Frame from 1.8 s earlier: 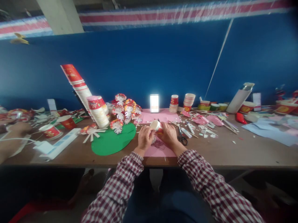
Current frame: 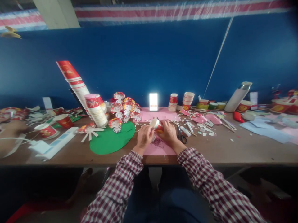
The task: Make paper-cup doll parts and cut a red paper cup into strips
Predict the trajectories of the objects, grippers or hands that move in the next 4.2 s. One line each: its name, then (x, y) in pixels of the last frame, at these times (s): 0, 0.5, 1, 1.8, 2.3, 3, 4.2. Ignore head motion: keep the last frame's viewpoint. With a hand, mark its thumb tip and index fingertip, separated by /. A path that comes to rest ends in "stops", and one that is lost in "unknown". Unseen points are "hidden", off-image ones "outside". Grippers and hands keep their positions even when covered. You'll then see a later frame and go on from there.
thin dark pencil: hidden hidden (148, 129) (148, 128) (145, 124) (144, 124) (142, 124)
left hand: (153, 129)/(154, 129) (150, 130)/(152, 127) (151, 129)/(152, 127) (150, 128)/(151, 128) (150, 128)/(150, 127) stops
right hand: (156, 130)/(160, 121) (157, 130)/(159, 119) (157, 129)/(163, 116) (160, 126)/(163, 121) (159, 127)/(163, 121) (159, 127)/(161, 121) (157, 130)/(160, 121)

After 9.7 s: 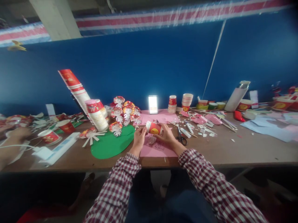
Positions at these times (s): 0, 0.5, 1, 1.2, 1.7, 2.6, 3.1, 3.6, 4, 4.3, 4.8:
left hand: (147, 128)/(147, 130) (146, 128)/(147, 132) (147, 128)/(146, 127) (147, 128)/(146, 128) (148, 129)/(147, 129) (151, 133)/(151, 127) (150, 133)/(153, 129) (150, 132)/(150, 131) (151, 133)/(153, 134) (150, 132)/(152, 134) (147, 132)/(150, 135)
right hand: (155, 135)/(157, 124) (154, 135)/(157, 125) (155, 134)/(157, 123) (156, 134)/(158, 123) (156, 134)/(159, 121) (160, 128)/(159, 123) (161, 127)/(159, 123) (161, 127)/(159, 124) (163, 126)/(161, 123) (162, 125)/(160, 123) (160, 127)/(158, 124)

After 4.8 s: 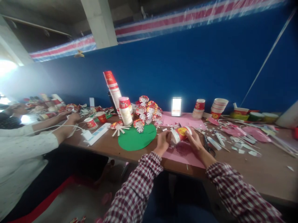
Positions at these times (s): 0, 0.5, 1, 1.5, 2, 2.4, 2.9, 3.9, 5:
left hand: (170, 133)/(172, 137) (171, 134)/(173, 137) (171, 135)/(172, 138) (171, 134)/(173, 136) (171, 135)/(173, 136) (174, 134)/(174, 137) (173, 133)/(170, 140) (171, 130)/(171, 132) (164, 128)/(165, 133)
right hand: (185, 130)/(182, 128) (187, 130)/(185, 127) (186, 131)/(183, 129) (186, 131)/(184, 128) (186, 131)/(184, 128) (190, 129)/(186, 127) (190, 129)/(186, 127) (180, 137)/(182, 130) (178, 139)/(178, 130)

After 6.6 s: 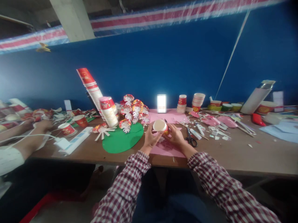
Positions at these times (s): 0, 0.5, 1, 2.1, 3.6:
left hand: (163, 131)/(157, 122) (155, 126)/(158, 132) (151, 124)/(152, 131) (157, 127)/(159, 127) (160, 130)/(161, 130)

